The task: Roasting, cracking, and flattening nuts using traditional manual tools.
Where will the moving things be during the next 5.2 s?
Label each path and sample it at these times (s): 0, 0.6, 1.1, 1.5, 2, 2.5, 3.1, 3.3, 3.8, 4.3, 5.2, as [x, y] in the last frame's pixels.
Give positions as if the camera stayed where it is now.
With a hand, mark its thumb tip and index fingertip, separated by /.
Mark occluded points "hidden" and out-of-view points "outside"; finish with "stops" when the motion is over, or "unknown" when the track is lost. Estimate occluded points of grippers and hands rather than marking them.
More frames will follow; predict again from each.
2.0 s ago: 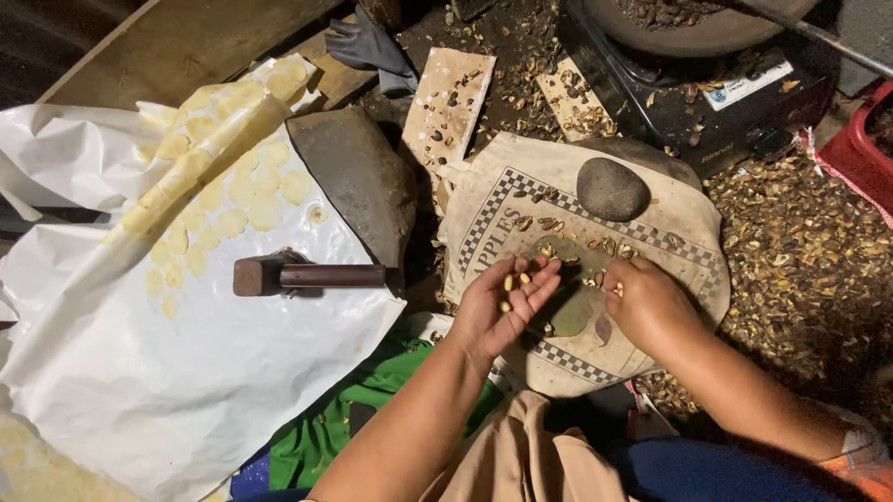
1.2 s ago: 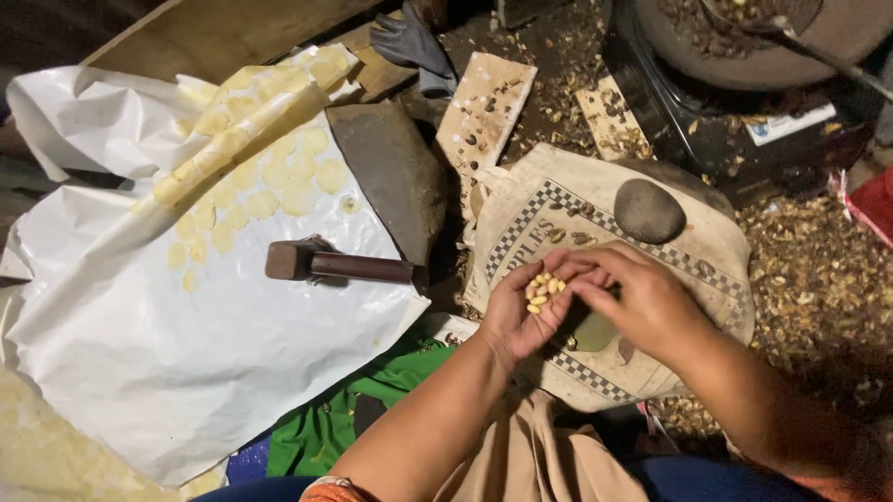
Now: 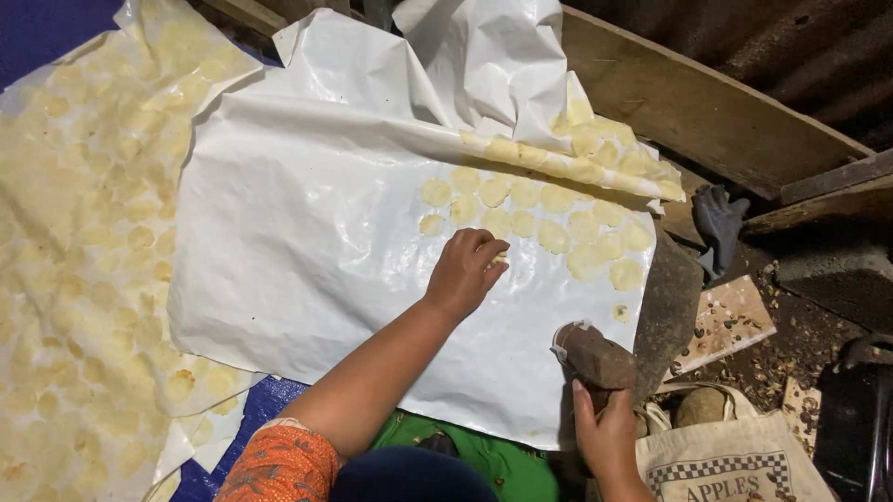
short-handled metal hammer: [600, 365] [603, 351] [603, 280] [673, 246] [594, 255] [593, 261] [546, 256] [559, 258] [537, 263] [545, 247] [512, 257]
handful of pale shelled nuts: [500, 258] [530, 271] [534, 272] [536, 272] hidden hidden hidden hidden hidden hidden hidden
left hand: [501, 269]/[503, 247] [529, 276]/[532, 267] [530, 273]/[529, 262] [533, 276]/[529, 266] [516, 261]/[508, 254] [500, 266]/[502, 261] [491, 266]/[498, 258] [498, 264]/[504, 249] [495, 279]/[489, 256] [471, 263]/[475, 253] [456, 268]/[465, 256]
right hand: [579, 390]/[602, 377] [591, 377]/[607, 364] [591, 302]/[616, 291] [630, 275]/[651, 286] [579, 278]/[610, 287] [577, 285]/[608, 284] [538, 287]/[565, 287] [549, 277]/[574, 288] [535, 285]/[565, 281] [541, 280]/[569, 279] [507, 284]/[537, 282]

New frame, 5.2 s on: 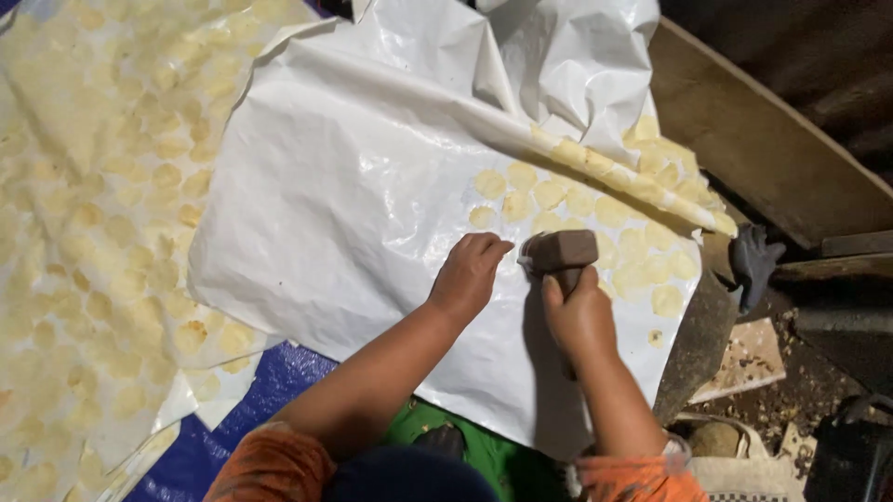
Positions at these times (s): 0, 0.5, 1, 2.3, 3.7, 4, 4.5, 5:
short-handled metal hammer: [562, 255] [628, 252] [560, 267] [547, 219] [481, 257] [496, 205] [604, 372] [643, 383]
white plastic sheet with flattened chips: [453, 223] [453, 223] [453, 223] [453, 223] [453, 223] [453, 223] [453, 223] [475, 188]
left hand: [498, 255]/[510, 245] [506, 261]/[512, 237] [486, 245]/[495, 236] [470, 255]/[471, 247] [432, 240]/[438, 210] [428, 241]/[440, 218] [449, 231]/[460, 210] [591, 128]/[592, 165]
right hand: [547, 281]/[574, 284] [587, 283]/[616, 275] [551, 287]/[578, 286] [540, 251]/[562, 262] [489, 277]/[519, 271] [494, 246]/[526, 243] [566, 389]/[594, 378] [583, 408]/[607, 391]

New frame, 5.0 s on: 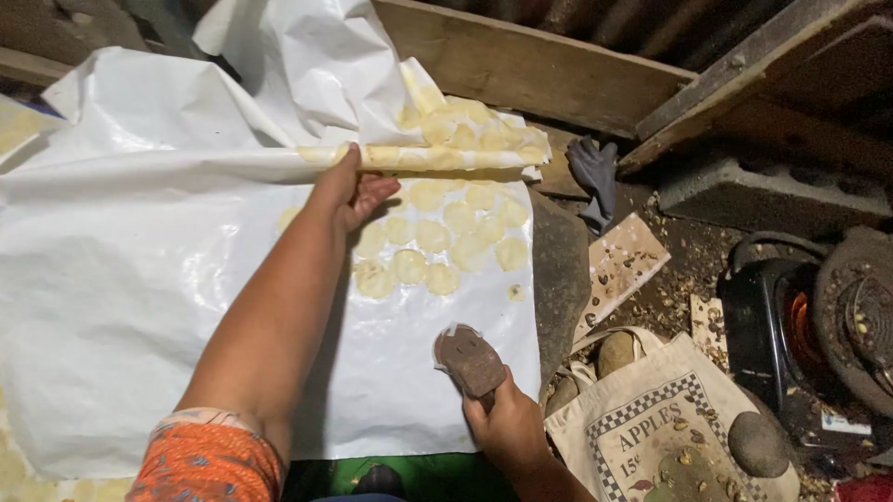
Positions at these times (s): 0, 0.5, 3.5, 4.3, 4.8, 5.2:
short-handled metal hammer: [473, 367] [482, 332] [597, 431] stops
round grey stone: [759, 443] [759, 443] [759, 443] [785, 472] outside outside
white plastic sheet with flattened chips: [272, 251] [272, 252] [557, 419] stops
handful of dark roasted nuts: hidden hidden [800, 335] [741, 418] [693, 488] [694, 485]
left hand: [349, 144]/[379, 173] [336, 148]/[362, 168] outside/[662, 493] [712, 500]/[715, 480] [695, 501]/[692, 480] [692, 491]/[684, 476]
right hand: [473, 402]/[492, 371] [447, 370]/[463, 349] [803, 332]/[809, 328] [792, 466]/[781, 442] outside/[754, 493] outside/[727, 483]

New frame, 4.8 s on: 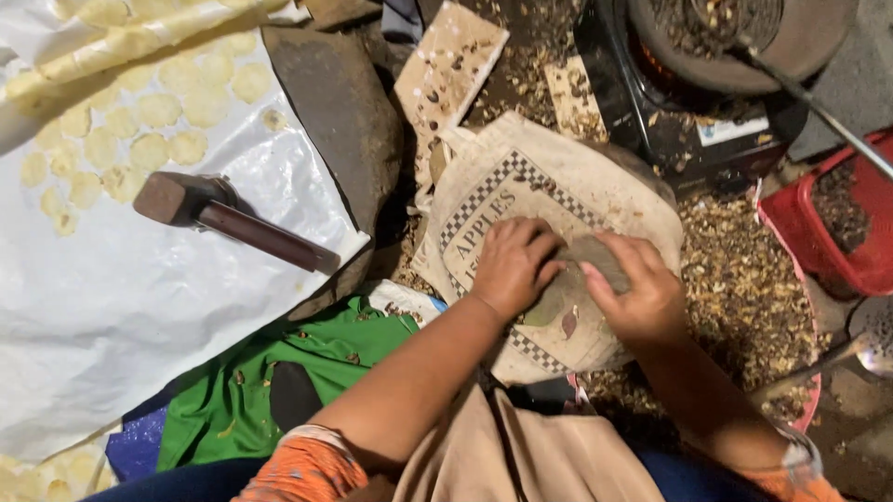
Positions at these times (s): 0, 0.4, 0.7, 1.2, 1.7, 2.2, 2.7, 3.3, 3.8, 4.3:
round grey stone: [600, 262] [596, 260] [590, 262] [593, 261] [589, 250] [570, 247] [584, 260] [576, 254] [560, 242] [550, 240]
left hand: [561, 265]/[557, 247] [554, 257]/[546, 246] [538, 260]/[547, 242] [543, 261]/[541, 239] [546, 250]/[534, 240] [530, 262]/[538, 243] [546, 257]/[540, 249] [531, 255]/[536, 244] [522, 249]/[532, 231] [526, 289]/[518, 236]
right hand: [584, 269]/[592, 237] [580, 269]/[588, 238] [572, 269]/[581, 240] [583, 264]/[590, 235] [579, 250]/[588, 221] [558, 255]/[563, 223] [572, 268]/[578, 235] [561, 262]/[568, 233] [550, 251]/[549, 217] [543, 256]/[546, 225]

